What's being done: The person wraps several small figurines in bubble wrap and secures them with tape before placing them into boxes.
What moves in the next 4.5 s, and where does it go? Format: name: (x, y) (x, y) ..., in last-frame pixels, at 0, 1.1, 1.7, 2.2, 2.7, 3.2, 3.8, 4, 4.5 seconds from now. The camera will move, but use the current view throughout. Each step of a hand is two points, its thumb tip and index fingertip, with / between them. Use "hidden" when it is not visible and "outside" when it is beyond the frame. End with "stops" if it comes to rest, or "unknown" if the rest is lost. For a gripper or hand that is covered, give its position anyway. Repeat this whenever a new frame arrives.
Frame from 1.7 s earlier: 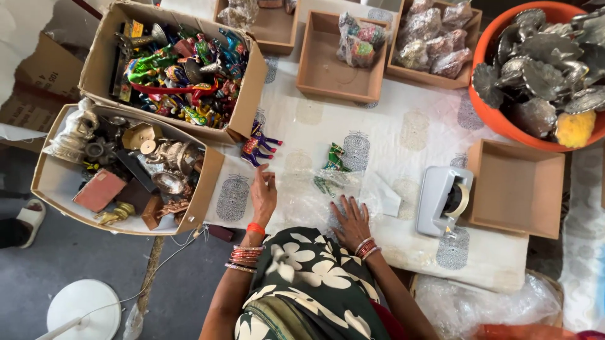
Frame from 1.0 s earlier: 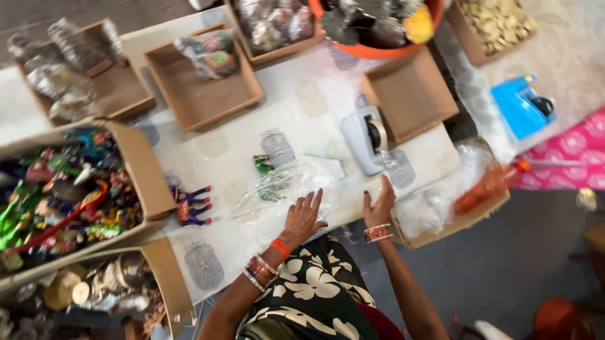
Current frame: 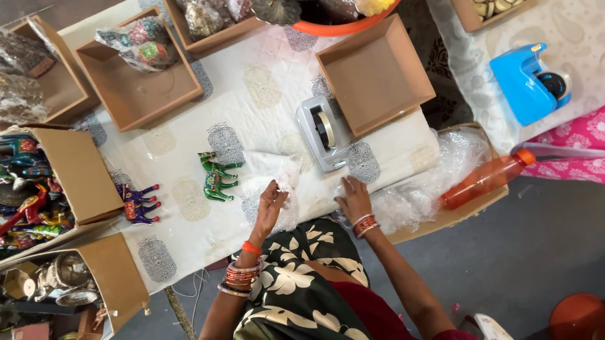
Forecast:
clear bubble wrap sheet: (272, 194) (286, 201) (290, 206) (289, 200) (328, 197) (348, 194) (354, 188) stops
grey tape dispenser: (321, 133) (321, 133) (321, 133) (321, 133) (328, 125) (324, 120) (331, 128) stops
left hand: (286, 193)/(288, 186) (287, 198)/(288, 197) (291, 203)/(291, 202) (288, 194)/(291, 190) (326, 210)/(324, 194) (356, 190)/(351, 170) (300, 196)/(303, 185) (285, 192)/(287, 184) (300, 182)/(304, 175)
right hand: (337, 198)/(345, 178) (387, 249)/(384, 232) (391, 266)/(383, 253) (354, 202)/(368, 188) (330, 164)/(354, 144) (333, 155)/(356, 133) (396, 182)/(412, 173) (412, 208)/(426, 200) (402, 216)/(407, 212)

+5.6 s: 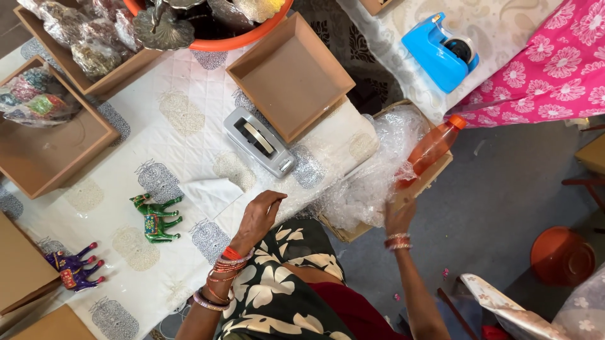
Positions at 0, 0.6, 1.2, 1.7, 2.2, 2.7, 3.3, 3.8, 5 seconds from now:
clear bubble wrap piece: (369, 189) (348, 178) (292, 181) (221, 209) (179, 229) (168, 251) (177, 256) (161, 269) (138, 278)
left hand: (280, 202)/(284, 196) (320, 190)/(320, 174) (283, 191)/(266, 193) (186, 211)/(182, 219) (119, 238)/(131, 238) (139, 239)/(137, 228) (134, 226)/(147, 218) (98, 245)/(120, 234) (59, 282)/(70, 271)
right hand: (381, 202)/(402, 191) (361, 186)/(365, 169) (286, 182)/(293, 164) (260, 191)/(255, 168) (213, 200)/(223, 182) (160, 208)/(164, 196) (162, 207)/(166, 194) (154, 224)/(153, 215) (141, 214)/(144, 206)

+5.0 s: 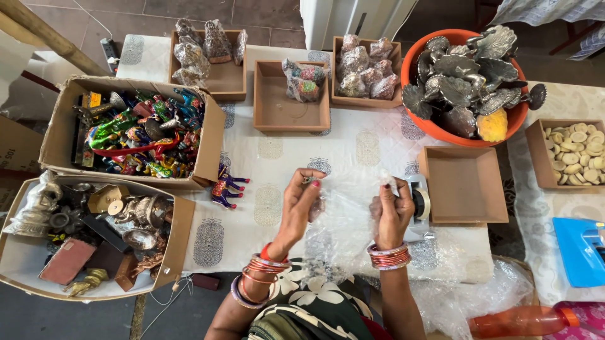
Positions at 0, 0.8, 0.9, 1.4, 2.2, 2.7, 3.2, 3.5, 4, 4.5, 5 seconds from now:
green painted camel figurine: (299, 188) (299, 188) (299, 188) (300, 189) (302, 191) (311, 195) (310, 195) (313, 198) stops
clear bubble wrap piece: (345, 219) (350, 225) (350, 225) (351, 213) (348, 209) (332, 216) (321, 209) (317, 211) (317, 203) stops
left hand: (315, 182)/(319, 181) (338, 182)/(352, 187) (341, 188)/(349, 189) (326, 178)/(322, 177) (302, 200)/(290, 189) (306, 206)/(310, 191) (298, 211)/(305, 189) (299, 207)/(294, 198) (303, 202)/(303, 202) (294, 195)/(284, 192) (292, 189)/(284, 188)
right hand: (385, 184)/(383, 181) (378, 188)/(379, 183) (377, 188)/(378, 183) (382, 188)/(384, 183) (371, 175)/(366, 175) (343, 180)/(341, 180) (339, 181)/(337, 182) (338, 182)/(339, 181) (339, 184)/(341, 183) (338, 184)/(337, 188) (342, 186)/(336, 192)

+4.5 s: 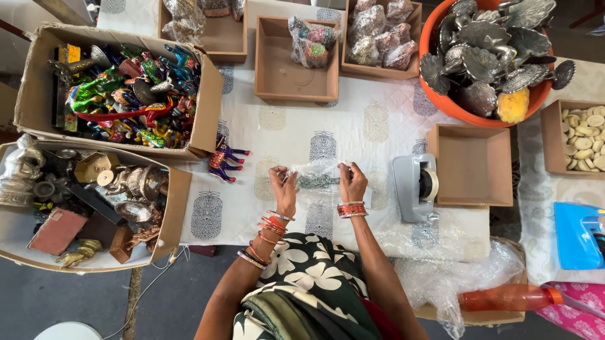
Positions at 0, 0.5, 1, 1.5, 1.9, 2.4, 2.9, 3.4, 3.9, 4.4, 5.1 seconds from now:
clear bubble wrap piece: (318, 179) (318, 180) (319, 180) (328, 175) (322, 189) (322, 194) (323, 184) (320, 185) (320, 186) (324, 188) (334, 190)
left hand: (296, 173)/(285, 170) (293, 166)/(285, 165) (304, 160)/(298, 156) (331, 163)/(331, 150) (303, 188)/(299, 184) (295, 179)/(296, 175) (299, 165)/(294, 162) (299, 164)/(290, 167) (290, 167)/(283, 163) (324, 189)/(329, 175) (317, 187)/(322, 175)
right hand: (342, 163)/(341, 167) (345, 165)/(339, 171) (330, 175)/(351, 154) (341, 176)/(342, 162) (352, 185)/(348, 174) (348, 192)/(345, 186) (358, 178)/(350, 182) (350, 176)/(344, 184) (349, 176)/(346, 190) (346, 176)/(343, 186) (356, 189)/(355, 186)

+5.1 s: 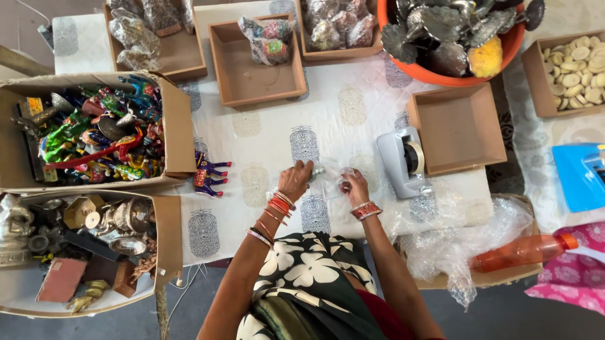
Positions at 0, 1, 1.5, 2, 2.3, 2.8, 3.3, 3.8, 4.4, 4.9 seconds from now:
green painted camel figurine: (310, 173) (334, 180) (426, 248) (389, 213) (356, 195) (376, 190) (350, 184) (333, 176) (342, 177) (342, 177)
clear bubble wrap piece: (323, 178) (331, 177) (426, 243) (388, 204) (357, 188) (376, 180) (353, 181) (338, 171) (348, 171) (348, 171)
left hand: (306, 178)/(307, 165) (324, 164)/(347, 169) (429, 233)/(459, 234) (397, 230)/(392, 206) (366, 208)/(353, 192) (387, 199)/(378, 182) (367, 192)/(351, 173) (340, 180)/(330, 155) (460, 248)/(440, 224) (430, 239)/(451, 229)
right hand: (346, 172)/(344, 169) (369, 209)/(347, 201) (464, 282)/(442, 259) (482, 248)/(486, 247) (500, 234)/(530, 236) (514, 231)/(521, 236) (537, 233)/(543, 238) (526, 234)/(522, 238) (437, 253)/(439, 256) (480, 273)/(485, 277)

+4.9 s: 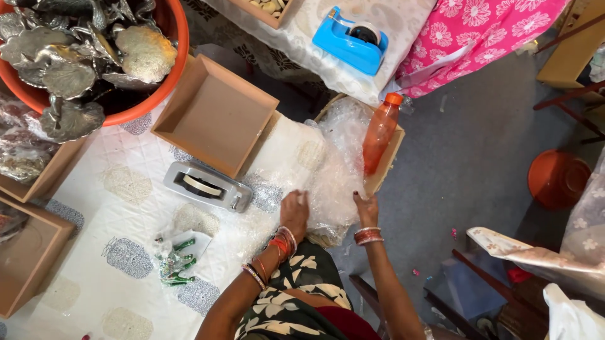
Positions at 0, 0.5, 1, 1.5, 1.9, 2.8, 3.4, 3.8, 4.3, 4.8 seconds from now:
clear bubble wrap piece: (170, 257) (170, 257) (170, 257) (170, 257) (173, 259) (178, 263) (116, 301) (252, 224) (340, 190) (333, 190)
clear bubble wrap piece: (338, 189) (362, 200) (391, 219) (312, 219) (216, 257) outside (176, 326) outside (180, 331) outside
left hand: (303, 210)/(305, 188) (317, 231)/(332, 205) (319, 222)/(326, 207) (271, 207)/(298, 201) (169, 269)/(172, 269) (70, 331)/(65, 328) (172, 290)/(169, 288) (163, 299)/(162, 293) (164, 284)/(166, 277) (151, 296)/(153, 288)
right hand: (356, 195)/(363, 190) (392, 207)/(393, 205) (416, 207)/(402, 197) (322, 189)/(301, 196) (236, 208)/(234, 202) (196, 244)/(193, 224) (137, 257)/(138, 250) (274, 177)/(277, 158) (356, 190)/(365, 186) (360, 166)/(368, 157)

